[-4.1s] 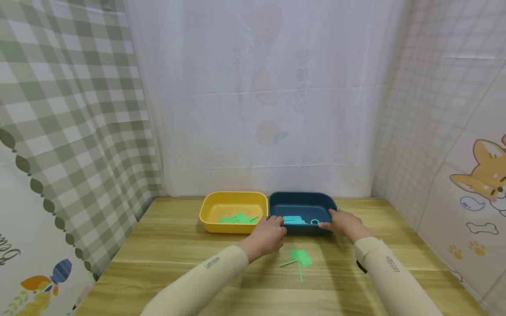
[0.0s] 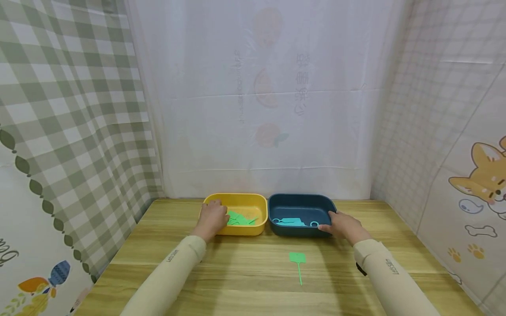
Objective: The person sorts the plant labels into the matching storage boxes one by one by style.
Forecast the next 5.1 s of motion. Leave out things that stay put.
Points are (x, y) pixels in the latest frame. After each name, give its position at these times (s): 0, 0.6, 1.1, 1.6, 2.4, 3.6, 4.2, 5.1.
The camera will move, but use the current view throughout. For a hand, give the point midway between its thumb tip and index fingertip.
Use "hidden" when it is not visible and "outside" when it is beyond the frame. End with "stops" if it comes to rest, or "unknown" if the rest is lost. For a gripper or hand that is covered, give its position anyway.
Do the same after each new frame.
green T-shaped plant label: (298, 259) (298, 259) (298, 259) (298, 259) (292, 253) (289, 255) (288, 243) (261, 210)
left hand: (231, 219) (256, 224) (275, 239) (297, 265) (280, 262) (271, 258) (269, 251) (245, 224)

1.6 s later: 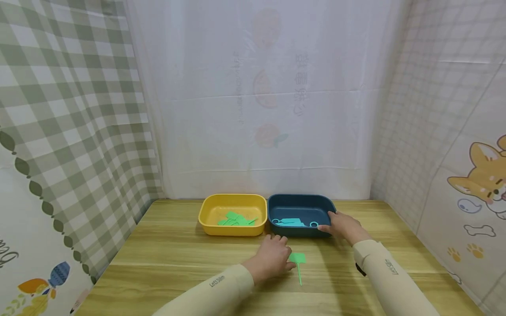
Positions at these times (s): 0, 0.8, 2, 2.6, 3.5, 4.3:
green T-shaped plant label: (298, 260) (291, 253) (288, 255) (287, 243) (261, 210) hidden
left hand: (296, 265) (280, 262) (271, 259) (269, 251) (244, 224) unknown

